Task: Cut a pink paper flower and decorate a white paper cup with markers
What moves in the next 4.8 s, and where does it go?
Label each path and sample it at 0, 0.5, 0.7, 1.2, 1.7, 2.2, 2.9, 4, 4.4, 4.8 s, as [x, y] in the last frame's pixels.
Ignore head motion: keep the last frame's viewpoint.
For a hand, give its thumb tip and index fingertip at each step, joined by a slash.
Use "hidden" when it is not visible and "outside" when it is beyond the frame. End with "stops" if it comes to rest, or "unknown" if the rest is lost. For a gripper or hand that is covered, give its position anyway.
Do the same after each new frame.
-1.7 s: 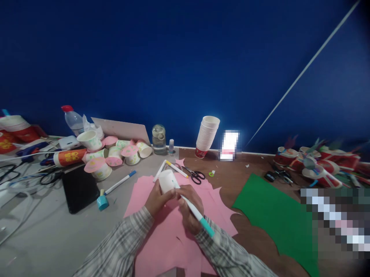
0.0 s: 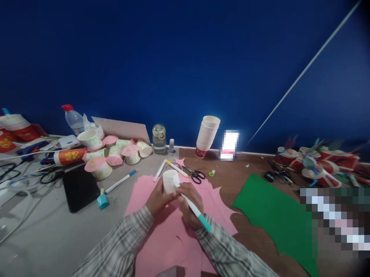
white marker with teal end: [195, 210] [199, 205] [199, 203] [199, 207] [195, 213] [195, 212] [198, 208] [198, 206] [197, 211] [195, 215]
right hand: [181, 197]/[176, 190] [185, 192]/[180, 185] [186, 190]/[181, 185] [186, 194]/[179, 189] [180, 199]/[174, 191] [180, 197]/[174, 192] [185, 194]/[178, 190] [185, 194]/[179, 188] [183, 199]/[177, 191] [181, 201]/[175, 194]

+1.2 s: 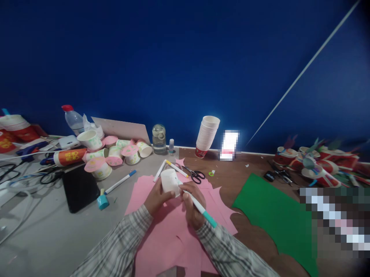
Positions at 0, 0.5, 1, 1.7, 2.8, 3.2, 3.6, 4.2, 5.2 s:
white marker with teal end: [199, 207] [195, 213] [195, 212] [198, 207] [197, 206] [197, 211] [195, 215] stops
right hand: [186, 194]/[179, 189] [179, 199]/[174, 191] [180, 197]/[174, 192] [185, 194]/[178, 190] [184, 194]/[179, 188] [183, 199]/[177, 191] [181, 201]/[175, 194] stops

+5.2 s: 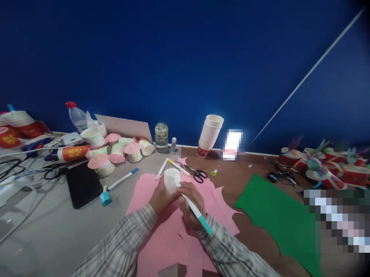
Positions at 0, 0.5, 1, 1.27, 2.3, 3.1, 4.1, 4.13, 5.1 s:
white marker with teal end: [196, 212] [199, 205] [199, 207] [196, 212] [196, 209] [200, 207] [193, 203] [192, 205] [188, 212]
left hand: [180, 192]/[173, 176] [180, 192]/[172, 177] [179, 191]/[171, 174] [179, 191]/[171, 176] [179, 191]/[172, 176] [179, 191]/[172, 175] [177, 191]/[174, 176] [177, 191]/[174, 176] [171, 184]/[172, 172]
right hand: [182, 198]/[177, 189] [186, 191]/[181, 185] [186, 193]/[180, 187] [181, 197]/[175, 191] [183, 195]/[177, 188] [187, 194]/[182, 186] [184, 193]/[182, 182] [183, 195]/[181, 182] [176, 204]/[178, 189]

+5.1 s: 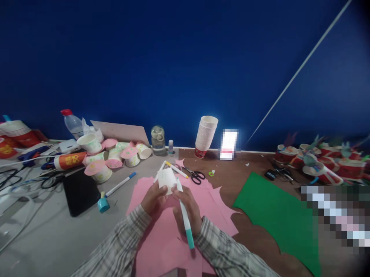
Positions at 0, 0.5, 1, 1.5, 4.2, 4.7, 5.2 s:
white marker with teal end: [185, 215] [182, 223] [175, 229] [186, 215] [200, 183] [199, 183] [202, 179]
left hand: [168, 188]/[170, 175] [165, 188]/[169, 178] [164, 183]/[174, 184] [169, 189]/[171, 176] unknown
right hand: [174, 207]/[174, 193] [170, 214]/[167, 199] [164, 225]/[159, 208] [176, 203]/[174, 191] [186, 184]/[183, 186] [185, 183]/[181, 184] [189, 178]/[185, 181]

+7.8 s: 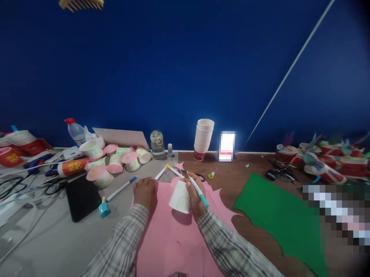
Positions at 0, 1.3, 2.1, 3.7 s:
white paper cup: [180, 198] [180, 198] [181, 197] [166, 188]
white marker with teal end: [197, 189] [197, 191] [198, 191] [192, 209]
all-white marker: [160, 173] [148, 168] hidden hidden
left hand: [156, 185]/[158, 183] [164, 189]/[166, 180] [168, 190]/[173, 186] [162, 185]/[167, 179]
right hand: [188, 183]/[189, 174] [186, 183]/[188, 175] [187, 183]/[189, 175] [181, 196]/[180, 186]

